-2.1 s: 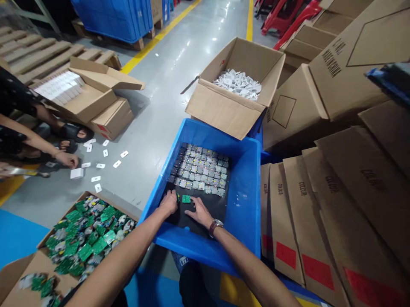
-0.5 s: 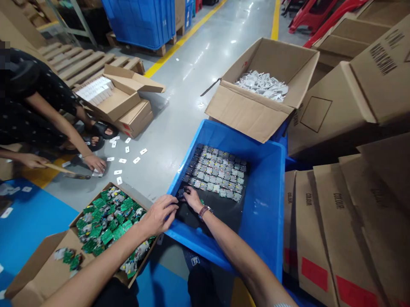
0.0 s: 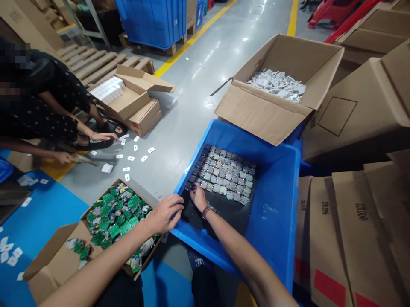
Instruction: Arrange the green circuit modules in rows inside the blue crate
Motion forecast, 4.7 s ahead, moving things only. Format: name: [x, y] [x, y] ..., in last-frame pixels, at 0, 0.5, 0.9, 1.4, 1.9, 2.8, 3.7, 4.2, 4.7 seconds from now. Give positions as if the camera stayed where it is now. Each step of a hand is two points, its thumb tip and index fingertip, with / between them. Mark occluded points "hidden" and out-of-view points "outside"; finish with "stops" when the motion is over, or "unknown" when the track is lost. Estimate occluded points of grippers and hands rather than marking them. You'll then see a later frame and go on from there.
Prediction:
green circuit module: hidden hidden hidden hidden hidden [144, 249] [167, 231] [207, 202] [203, 201]
green circuit module: hidden hidden hidden hidden hidden hidden [105, 278] [126, 264] [127, 260]
left hand: [181, 209]/[186, 209] [180, 210]/[186, 209] [181, 210]/[187, 209] [181, 210]/[187, 209] [130, 217]/[132, 207] [107, 262]/[111, 258] [116, 264]/[116, 268] [138, 259]/[128, 262] [133, 264]/[135, 256]
right hand: [191, 189]/[191, 182] [202, 199]/[199, 197] [188, 199]/[191, 190] [195, 191]/[195, 184] [167, 220]/[163, 212] [144, 251]/[146, 241] [161, 220]/[159, 217] [200, 202]/[205, 197] [209, 200]/[206, 195]

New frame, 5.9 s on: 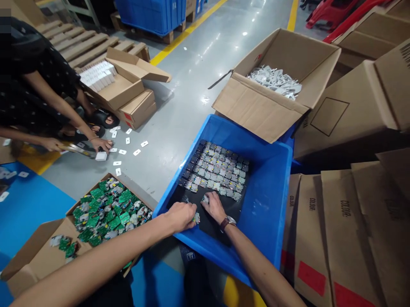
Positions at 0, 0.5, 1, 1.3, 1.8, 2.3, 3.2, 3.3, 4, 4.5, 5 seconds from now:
green circuit module: [205, 200] [201, 192] [201, 191] [201, 191] [201, 191] [201, 191] [201, 191] [201, 191] hidden hidden hidden
green circuit module: hidden hidden [212, 200] [212, 196] [207, 193] [207, 193] [207, 193] [207, 193] hidden hidden hidden
green circuit module: [195, 219] [193, 215] [191, 207] [191, 207] [191, 208] [198, 204] [214, 195] [212, 194] hidden hidden hidden
left hand: [193, 223]/[192, 214] [193, 219]/[190, 209] [195, 210]/[191, 204] [196, 211]/[192, 204] [196, 212]/[192, 205] [192, 213]/[194, 190] [116, 224]/[121, 214] [111, 228]/[115, 221] [128, 228]/[129, 213] [128, 231]/[128, 212] [125, 234]/[126, 228]
right hand: [205, 201]/[204, 195] [198, 193]/[201, 191] [210, 202]/[208, 192] [213, 201]/[211, 192] [202, 194]/[203, 189] [199, 207]/[194, 202] [210, 198]/[215, 191] [209, 196]/[214, 189] [133, 219]/[126, 205] [136, 214]/[128, 202] [139, 218]/[134, 215]

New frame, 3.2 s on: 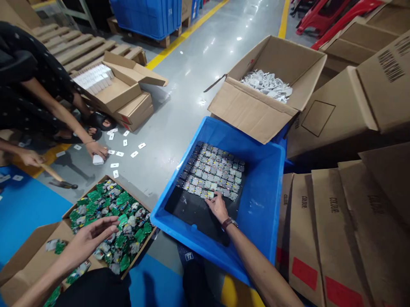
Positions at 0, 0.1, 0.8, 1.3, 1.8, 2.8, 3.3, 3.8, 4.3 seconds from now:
green circuit module: hidden hidden hidden hidden hidden [97, 255] [216, 204] stops
green circuit module: hidden hidden hidden hidden hidden hidden [119, 249] [110, 228] [184, 221]
left hand: [113, 226]/[118, 216] [108, 230]/[112, 223] [126, 230]/[126, 216] [126, 233]/[125, 215] [122, 236]/[123, 230] [121, 265]/[129, 241] [123, 257]/[128, 250] [123, 205]/[133, 199] [187, 224]/[190, 218]
right hand: [207, 198]/[212, 191] [206, 196]/[210, 189] [131, 221]/[123, 207] [133, 216]/[126, 204] [136, 220]/[131, 217] [110, 252]/[108, 240] [210, 198]/[217, 201] [222, 200]/[226, 203] [217, 205]/[222, 202]

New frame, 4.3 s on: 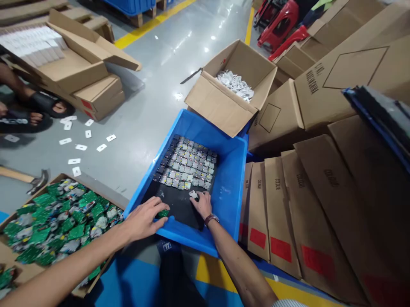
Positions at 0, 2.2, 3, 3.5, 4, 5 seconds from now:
green circuit module: [193, 194] hidden [197, 189] [204, 193] stops
green circuit module: [163, 213] [158, 207] [158, 206] [160, 200] [159, 196] [159, 203]
left hand: [165, 215]/[169, 209] [165, 209]/[165, 204] [165, 208]/[165, 202] [157, 208]/[162, 191] [156, 215]/[164, 208] [160, 206]/[164, 191]

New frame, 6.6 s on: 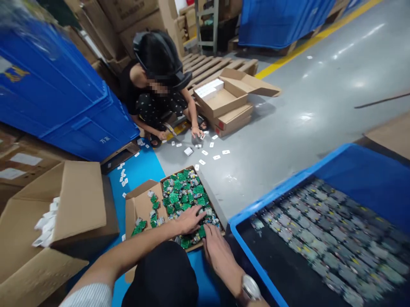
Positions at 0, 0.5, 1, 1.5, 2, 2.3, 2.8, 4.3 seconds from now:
green circuit module: hidden hidden hidden hidden [265, 251] [271, 240] [271, 237] [281, 241]
green circuit module: hidden hidden hidden [198, 203] [257, 215] [257, 232] [257, 235] [256, 230]
left hand: [198, 226]/[206, 214] [196, 226]/[199, 222] [188, 232]/[196, 225] [206, 207]/[205, 204] [273, 224]/[271, 216] [269, 241]/[270, 231] [265, 244]/[268, 233] [268, 239]/[268, 231]
right hand: [207, 237]/[201, 224] [214, 225]/[207, 215] [213, 226]/[209, 223] [212, 225]/[210, 226] [259, 237]/[251, 233] [275, 231]/[271, 235] [268, 242]/[271, 234] [277, 246]/[279, 241]

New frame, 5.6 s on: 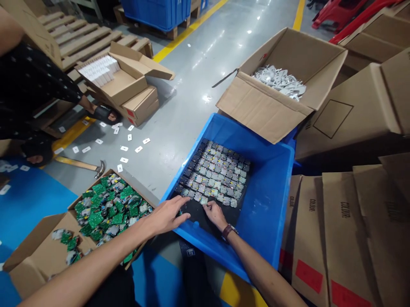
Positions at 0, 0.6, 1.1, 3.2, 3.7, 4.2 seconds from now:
left hand: [189, 213]/[193, 198] [184, 208]/[189, 191] [180, 208]/[185, 198] outside unknown
right hand: [205, 204]/[205, 206] [206, 203]/[208, 196] [212, 206]/[215, 201] unknown

